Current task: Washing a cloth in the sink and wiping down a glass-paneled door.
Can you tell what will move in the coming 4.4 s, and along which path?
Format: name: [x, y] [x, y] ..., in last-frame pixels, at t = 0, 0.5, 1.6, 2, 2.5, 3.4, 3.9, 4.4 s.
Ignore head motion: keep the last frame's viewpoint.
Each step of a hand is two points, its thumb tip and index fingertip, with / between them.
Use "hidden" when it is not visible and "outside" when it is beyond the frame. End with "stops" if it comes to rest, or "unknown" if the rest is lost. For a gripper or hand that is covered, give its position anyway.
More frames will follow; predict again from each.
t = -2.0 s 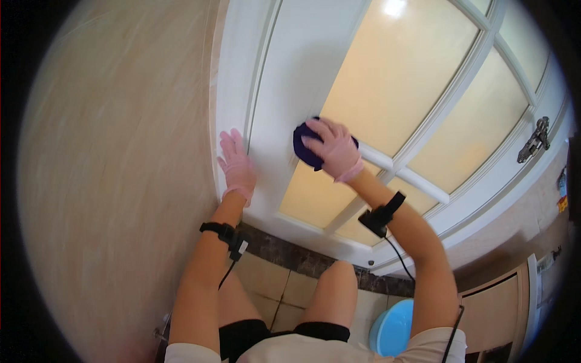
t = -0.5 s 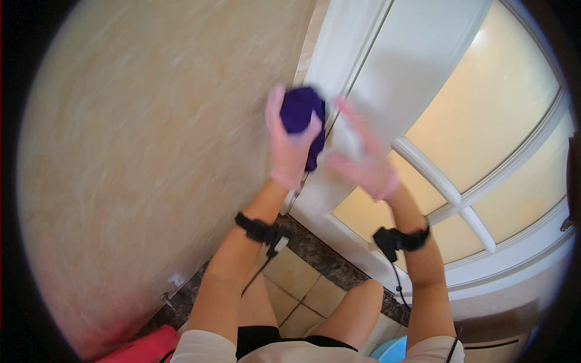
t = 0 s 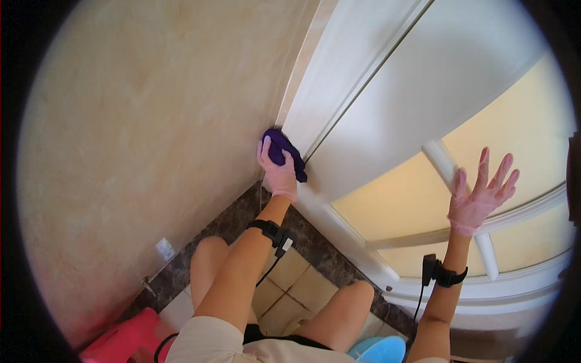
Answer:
dark purple cloth: [284, 152] [289, 174] [306, 190] [361, 144] [390, 121] [311, 212] [333, 224] [353, 246]
left hand: [289, 149]/[269, 134] [297, 174]/[278, 164] [315, 186]/[300, 173] [360, 170]/[358, 156] [395, 154]/[399, 136] [317, 217]/[309, 207] [333, 233]/[331, 226] [349, 255]/[346, 249]
right hand: [464, 166]/[485, 147] [468, 163]/[486, 147] [476, 163]/[484, 151] [473, 161]/[483, 146] [472, 163]/[478, 145] [443, 249]/[443, 243] [423, 254]/[425, 247] [419, 254]/[417, 250]

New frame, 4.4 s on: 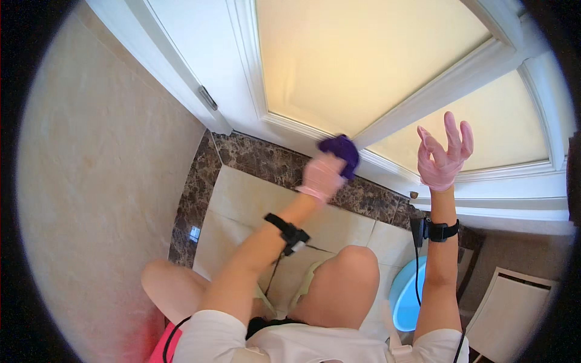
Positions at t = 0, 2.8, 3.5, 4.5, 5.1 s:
dark purple cloth: [340, 154] [388, 187] [359, 156] [302, 142] [318, 144]
left hand: [338, 168]/[332, 162] [380, 179]/[386, 174] [315, 103]/[308, 105] [220, 25]/outside [209, 22]/outside
right hand: [430, 138]/[421, 131] [414, 134]/[412, 130] [359, 169]/[357, 163] [301, 150]/[299, 144] [315, 147]/[315, 140]

